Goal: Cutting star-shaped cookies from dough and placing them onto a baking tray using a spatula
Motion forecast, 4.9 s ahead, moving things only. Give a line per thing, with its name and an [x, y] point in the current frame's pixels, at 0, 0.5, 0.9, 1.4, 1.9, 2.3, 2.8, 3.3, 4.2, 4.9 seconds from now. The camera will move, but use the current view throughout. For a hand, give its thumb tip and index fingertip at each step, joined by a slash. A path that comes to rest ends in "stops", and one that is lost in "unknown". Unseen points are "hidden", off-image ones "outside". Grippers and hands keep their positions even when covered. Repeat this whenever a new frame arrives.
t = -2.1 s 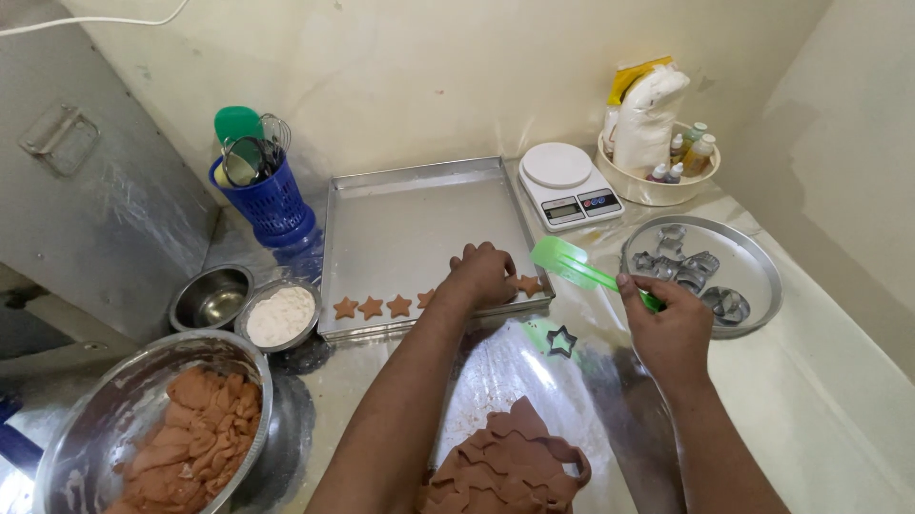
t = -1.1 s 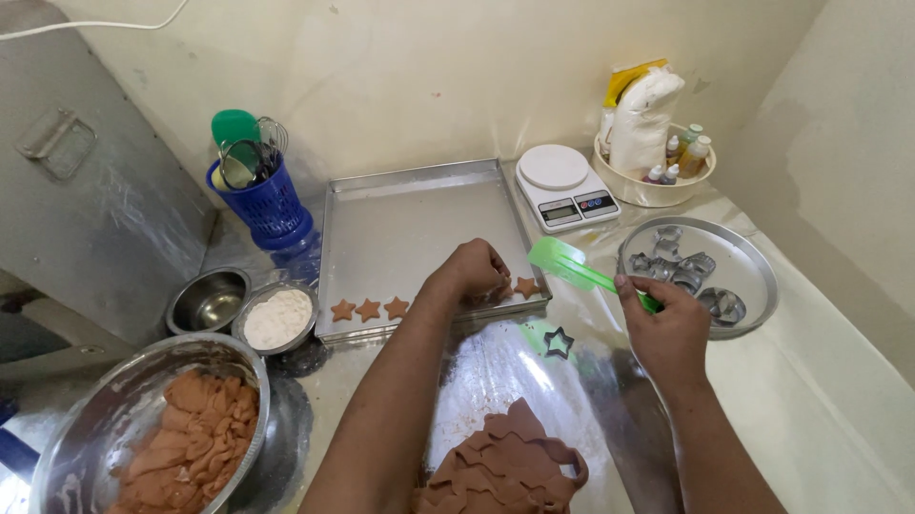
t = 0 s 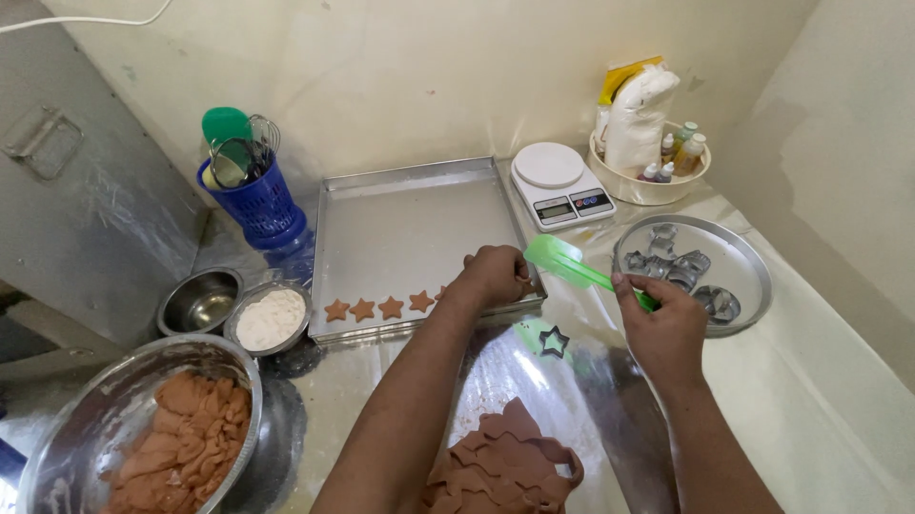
green spatula: [582, 270] [584, 269] [584, 269] [578, 269] [574, 275] [572, 276] [571, 277] [566, 280] [571, 277] [518, 258]
left hand: [525, 282]/[526, 282] [517, 276]/[524, 275] [515, 289]/[513, 305] [346, 291]/[373, 272] [343, 320]/[362, 292] [363, 327]/[388, 306] [393, 302]/[390, 298] [439, 299]/[449, 303] [467, 286]/[478, 266] [414, 357]/[414, 330]
right hand: [612, 278]/[621, 282] [615, 280]/[622, 280] [615, 279]/[622, 281] [611, 280]/[619, 281] [608, 284]/[614, 286] [606, 284]/[613, 284] [606, 287]/[613, 286] [597, 290]/[606, 288] [602, 290]/[607, 285] [532, 259]/[538, 252]

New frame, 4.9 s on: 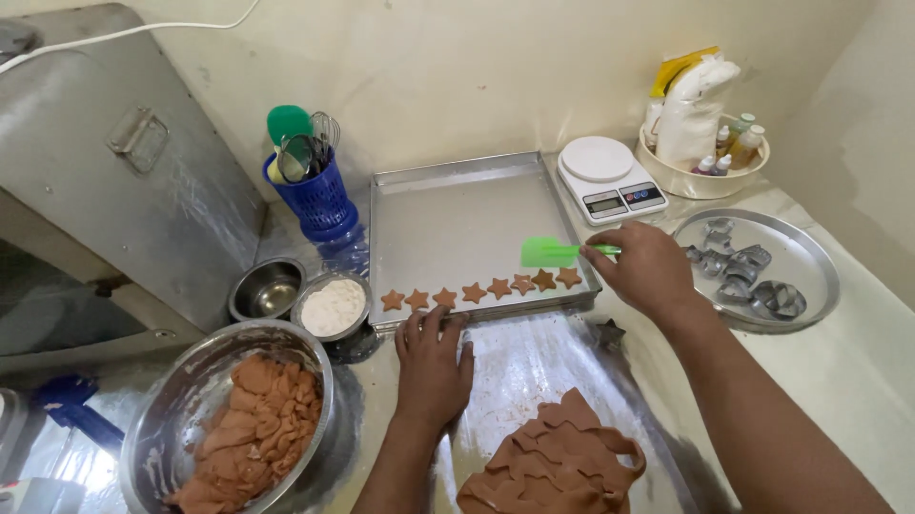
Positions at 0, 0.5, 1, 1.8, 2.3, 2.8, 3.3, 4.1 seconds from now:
green spatula: [572, 251] [575, 236] [571, 213] [540, 229] [537, 235] [541, 225] [547, 228] [546, 233]
right hand: [587, 251]/[591, 245] [582, 231]/[599, 207] [600, 172]/[591, 177] [550, 184]/[544, 187] [541, 193]/[535, 197] [555, 184]/[549, 184] [558, 184]/[554, 186] [562, 190]/[551, 190]

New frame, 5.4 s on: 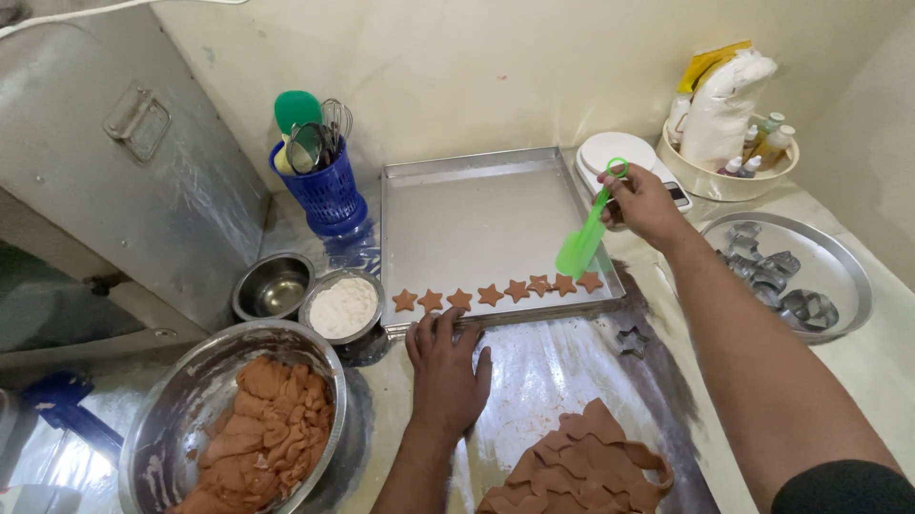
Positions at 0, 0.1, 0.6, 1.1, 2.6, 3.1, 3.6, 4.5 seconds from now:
left hand: [484, 350]/[481, 330] [484, 350]/[479, 331] [484, 350]/[479, 331] [483, 351]/[482, 332] [483, 349]/[478, 325] [486, 350]/[479, 324] [485, 350]/[479, 324] [554, 295]/[556, 276]

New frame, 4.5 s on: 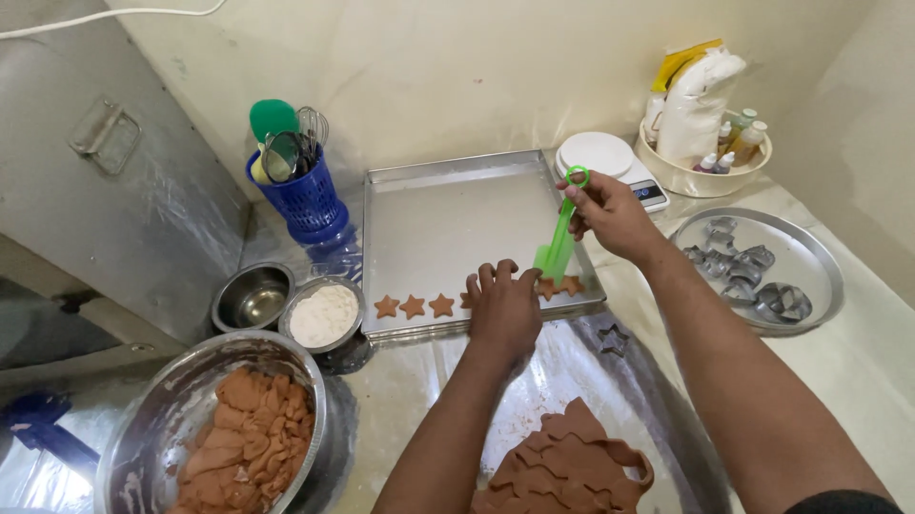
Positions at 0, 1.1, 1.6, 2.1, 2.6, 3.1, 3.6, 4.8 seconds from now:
green spatula: [562, 233] [582, 234] [562, 236] [547, 229] [546, 241] [550, 245] [548, 240] [558, 239]
left hand: [534, 297]/[536, 277] [525, 329]/[520, 277] [465, 359]/[455, 315] [448, 342]/[436, 321] stops
right hand: [569, 190]/[563, 188] [608, 182]/[599, 181] [589, 190]/[588, 198] [567, 181]/[566, 187] [561, 196]/[559, 200] [564, 198]/[562, 204] [565, 192]/[565, 193] [579, 192]/[577, 195]

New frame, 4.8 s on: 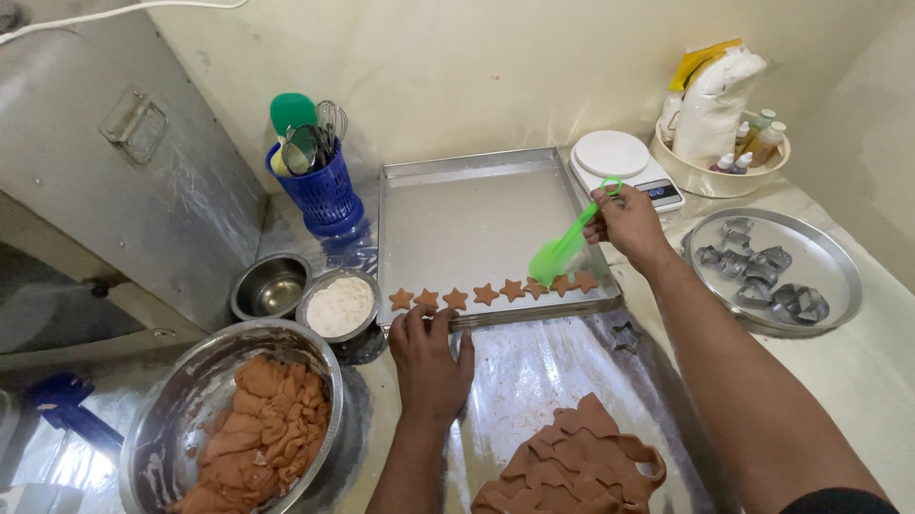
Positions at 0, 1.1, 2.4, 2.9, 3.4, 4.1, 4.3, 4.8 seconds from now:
green spatula: [573, 237] [543, 244] [547, 242] [516, 251] [503, 245] [443, 244] [434, 250] [436, 248]
left hand: [465, 338]/[454, 319] [464, 337]/[453, 319] [464, 337]/[453, 317] [451, 333]/[426, 306] [443, 335]/[411, 305] [428, 333]/[380, 301] [422, 333]/[383, 305] [421, 328]/[384, 305]
right hand: [596, 190]/[593, 194] [569, 196]/[569, 196] [572, 197]/[573, 198] [539, 202]/[542, 203] [524, 202]/[525, 203] [467, 206]/[468, 205] [457, 213]/[457, 212] [459, 207]/[458, 206]

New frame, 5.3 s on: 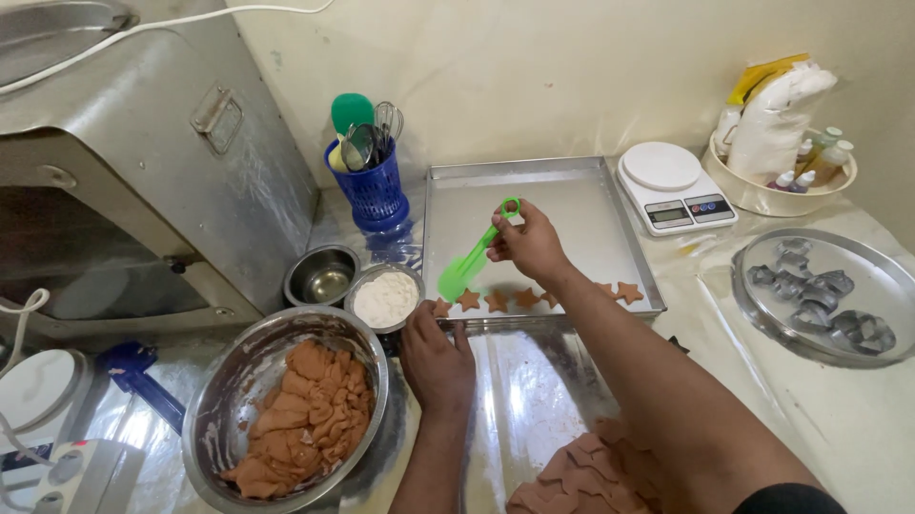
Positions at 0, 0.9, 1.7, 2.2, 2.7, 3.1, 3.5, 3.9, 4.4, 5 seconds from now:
green spatula: [476, 256] [465, 261] [464, 254] [476, 252] [474, 269] [470, 259] [470, 260] [476, 254] [483, 250] [514, 248]
left hand: [459, 327]/[432, 303] [462, 324]/[434, 301] [463, 326]/[434, 303] [461, 327]/[433, 303] [460, 326]/[433, 303] [463, 327]/[436, 299] [464, 327]/[433, 301] [463, 327]/[433, 301] [461, 326]/[436, 302] [465, 327]/[453, 312]
right hand: [496, 215]/[495, 214] [483, 221]/[484, 220] [484, 229]/[483, 224] [497, 223]/[498, 223] [496, 235]/[499, 235] [490, 226]/[489, 226] [492, 233]/[491, 229] [496, 230]/[497, 225] [504, 227]/[505, 224] [541, 211]/[540, 214]

